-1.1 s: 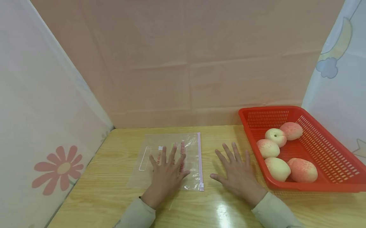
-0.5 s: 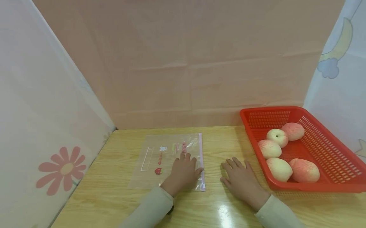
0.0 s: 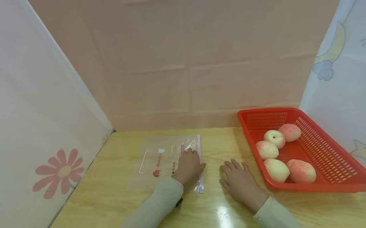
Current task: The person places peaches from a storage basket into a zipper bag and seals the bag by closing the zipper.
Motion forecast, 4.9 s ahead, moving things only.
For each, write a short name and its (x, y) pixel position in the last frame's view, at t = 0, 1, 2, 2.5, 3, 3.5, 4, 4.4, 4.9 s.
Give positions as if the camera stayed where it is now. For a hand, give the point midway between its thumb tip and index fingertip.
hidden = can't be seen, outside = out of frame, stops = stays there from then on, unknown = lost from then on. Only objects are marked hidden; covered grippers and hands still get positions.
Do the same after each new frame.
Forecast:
clear zipper bag with pink seal: (169, 163) (164, 158) (167, 158) (168, 156) (170, 154) (173, 156) stops
left hand: (202, 161) (191, 154) (194, 155) (193, 152) (191, 147) (188, 144) (187, 144) (184, 143) (187, 146)
right hand: (226, 177) (211, 165) (200, 159) (201, 159) (203, 157) (209, 160) (211, 162) stops

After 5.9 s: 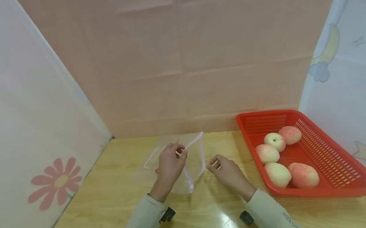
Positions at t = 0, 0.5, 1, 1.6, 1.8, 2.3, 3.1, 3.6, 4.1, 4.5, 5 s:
pale yellow peach with pink tip: (277, 175) (277, 175) (277, 175) (277, 175) (277, 175) (278, 171) (278, 163) (276, 157) (268, 156) (255, 155) (230, 160)
right hand: (211, 168) (236, 164) (272, 159) (276, 170) (276, 171) unknown

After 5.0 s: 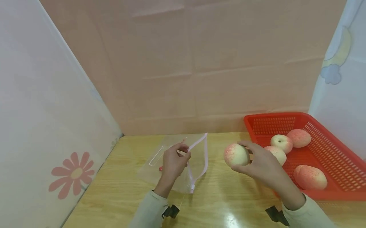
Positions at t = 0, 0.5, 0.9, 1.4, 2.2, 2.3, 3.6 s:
pale yellow peach with pink tip: (237, 156) (217, 159) (206, 160) (199, 163) (195, 165) (195, 165) hidden
right hand: (238, 156) (217, 160) (207, 162) (201, 166) (199, 169) (198, 168) (217, 166)

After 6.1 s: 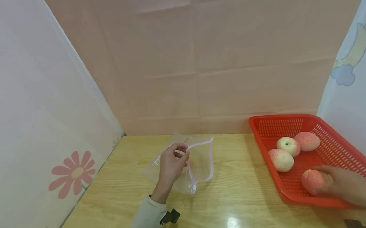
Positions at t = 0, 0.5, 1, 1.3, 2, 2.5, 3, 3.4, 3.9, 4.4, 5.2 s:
mostly pink peach: hidden hidden (310, 174) (306, 170) (303, 163) (296, 162) (295, 161) (293, 159) (291, 161) (284, 157) (251, 156)

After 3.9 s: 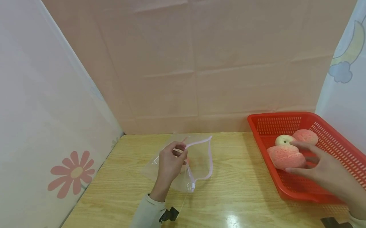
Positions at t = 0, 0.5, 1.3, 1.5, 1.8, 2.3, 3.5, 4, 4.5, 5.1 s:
mostly pink peach: (289, 158) (282, 154) (250, 154) (240, 156) (226, 159) (208, 165) (198, 168) (197, 167) (194, 166) (191, 169)
right hand: (296, 155) (291, 154) (254, 153) (244, 156) (230, 159) (210, 166) (202, 168) (202, 168) (200, 168) (204, 168)

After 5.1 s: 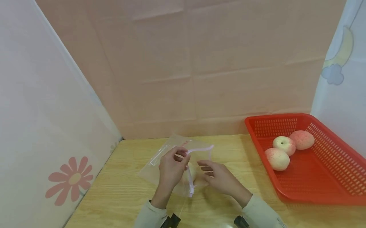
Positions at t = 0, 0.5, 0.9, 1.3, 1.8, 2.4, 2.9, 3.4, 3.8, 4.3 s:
yellow peach with pink speckles: (277, 159) (277, 159) (277, 159) (277, 159) (277, 159) (276, 161) (276, 158) (275, 146) (273, 145) hidden
right hand: (203, 171) (221, 159) (237, 141) (260, 132) (275, 145) (276, 163) (277, 161) (275, 149) (275, 146) unknown

